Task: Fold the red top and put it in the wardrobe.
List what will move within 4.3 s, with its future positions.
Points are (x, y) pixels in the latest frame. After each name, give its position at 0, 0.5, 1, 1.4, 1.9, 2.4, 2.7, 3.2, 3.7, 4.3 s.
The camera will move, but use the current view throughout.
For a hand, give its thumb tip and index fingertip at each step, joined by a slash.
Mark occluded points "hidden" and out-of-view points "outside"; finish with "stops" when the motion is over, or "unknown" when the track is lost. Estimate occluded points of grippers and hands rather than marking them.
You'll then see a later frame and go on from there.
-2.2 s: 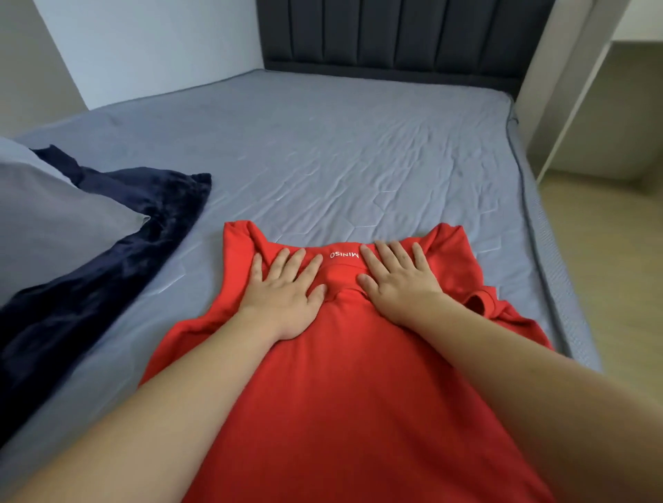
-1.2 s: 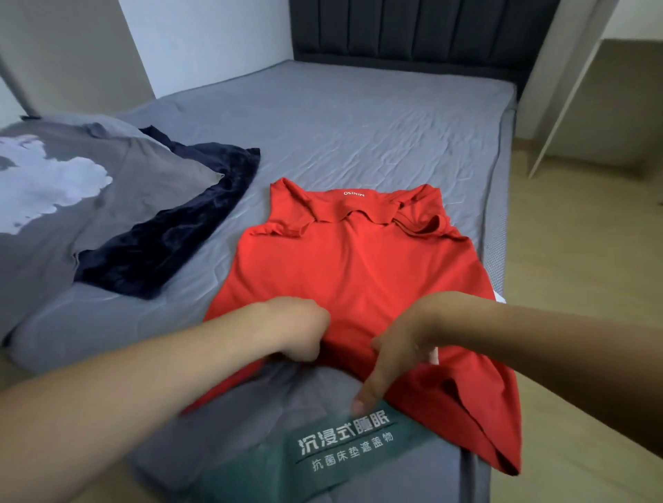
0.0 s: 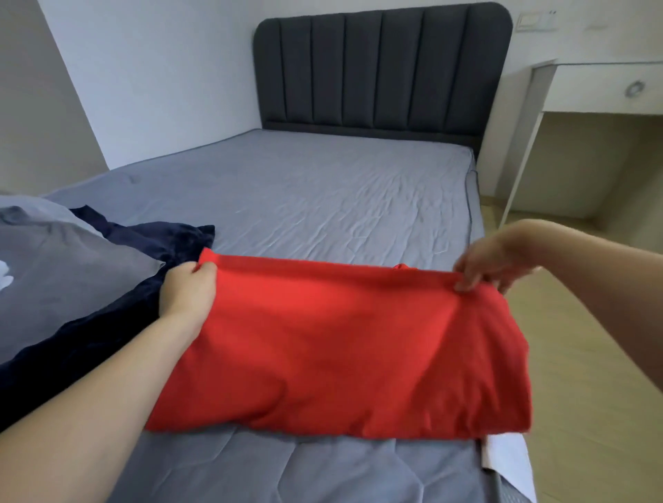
red top: (347, 347) (328, 340) (311, 333) (241, 302) (289, 163) (471, 435) (366, 349) (352, 362) (362, 372) (358, 372)
left hand: (207, 267)/(209, 284) (226, 281)/(217, 294) (225, 358)/(229, 363) (122, 262)/(92, 266) (365, 42)/(354, 26) (562, 428)/(562, 429) (311, 333)/(305, 340) (283, 348)/(261, 360) (324, 353)/(307, 336) (332, 370)/(286, 337)
right hand: (460, 295)/(449, 296) (416, 287)/(416, 285) (232, 291)/(254, 282) (171, 186)/(183, 197) outside/(390, 34) (527, 271)/(523, 281) (375, 224)/(376, 233) (333, 263)/(345, 268) (330, 284)/(353, 283) (365, 317)/(376, 295)

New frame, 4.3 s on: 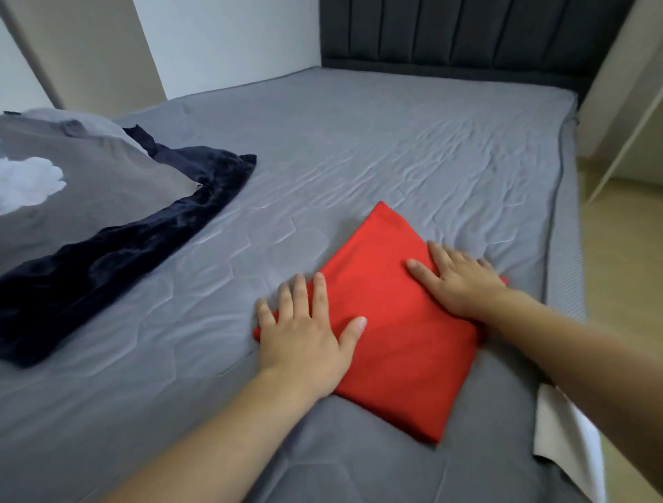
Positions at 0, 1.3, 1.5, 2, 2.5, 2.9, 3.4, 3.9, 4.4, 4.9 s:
red top: (388, 322) hidden hidden hidden hidden outside outside outside outside outside

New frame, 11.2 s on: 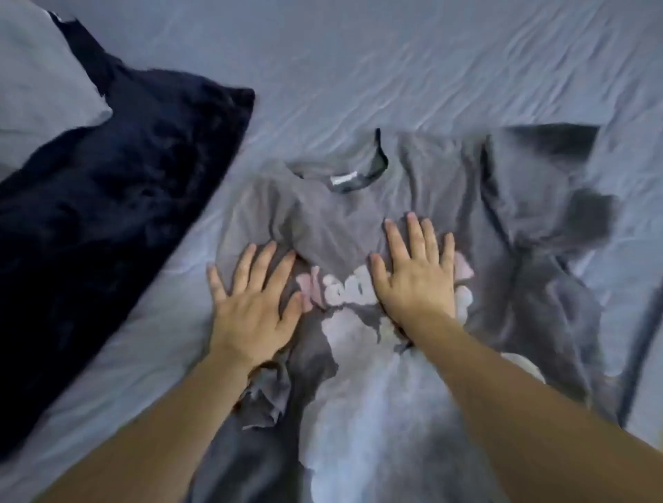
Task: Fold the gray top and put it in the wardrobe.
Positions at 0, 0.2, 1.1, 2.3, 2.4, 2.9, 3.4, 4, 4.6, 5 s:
gray printed T-shirt: (383, 363) (380, 364) (410, 447) (394, 501) (399, 487) (370, 437) (389, 400) (401, 367) (479, 333) (449, 382)
left hand: (296, 301)/(290, 264) (297, 296)/(276, 246) outside/(336, 447) (253, 501)/(235, 429) (181, 445)/(162, 411) (41, 323)/(67, 308) (283, 279)/(273, 291) (316, 252)/(275, 212) (543, 163)/(550, 177) (376, 170)/(376, 168)
right hand: (377, 261)/(391, 226) (380, 252)/(394, 219) (527, 348)/(579, 318) (339, 444)/(350, 379) (304, 398)/(322, 343) (295, 316)/(305, 264) (394, 256)/(399, 220) (565, 215)/(624, 197) (651, 233)/(662, 225) (555, 283)/(532, 249)

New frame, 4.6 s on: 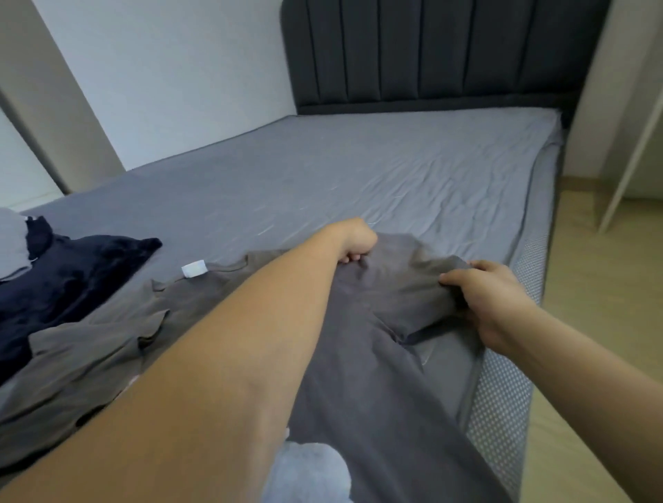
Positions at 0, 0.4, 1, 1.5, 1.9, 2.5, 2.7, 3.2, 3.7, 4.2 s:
gray printed T-shirt: (316, 415) (252, 454) (236, 459) (266, 451) (249, 456) (252, 466) (249, 481) outside outside outside
left hand: (362, 248)/(368, 256) (213, 271)/(225, 273) (126, 310)/(137, 298) (138, 307)/(139, 290) (124, 354)/(124, 349) (161, 329)/(141, 311) (151, 357)/(135, 324) outside unknown
right hand: (438, 277)/(444, 269) (314, 319)/(317, 302) (240, 301)/(256, 276) (264, 268)/(272, 260) (299, 298)/(299, 284) (239, 314)/(247, 282) (247, 339)/(261, 298) outside/(233, 423) outside outside

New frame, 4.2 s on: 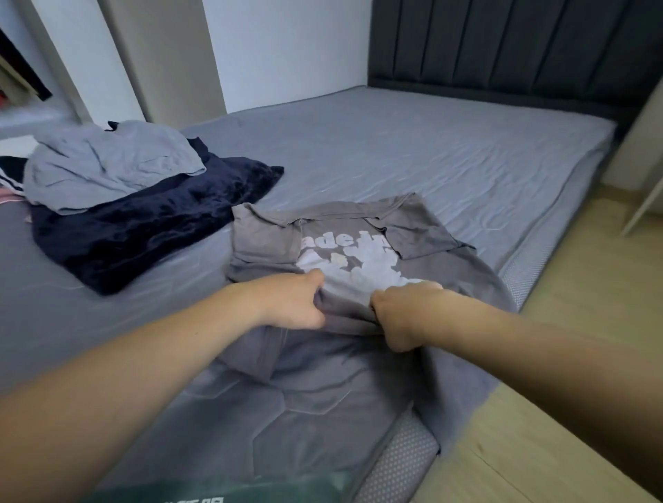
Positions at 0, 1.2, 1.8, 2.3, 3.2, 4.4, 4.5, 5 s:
gray printed T-shirt: (357, 285) (346, 273) (332, 268) (342, 258) (347, 248) (337, 253) (338, 252) (343, 257)
left hand: (315, 317)/(313, 300) (272, 214)/(267, 220) (272, 203)/(263, 192) (307, 231)/(294, 218) (338, 277)/(337, 258) (216, 280)/(211, 296) (217, 283)/(212, 281) (220, 256)/(210, 247)
right hand: (393, 333)/(380, 315) (411, 209)/(419, 210) (404, 186)/(408, 175) (382, 221)/(396, 207) (365, 239)/(368, 218) (347, 283)/(359, 252) (358, 277)/(377, 249) (306, 225)/(327, 210)

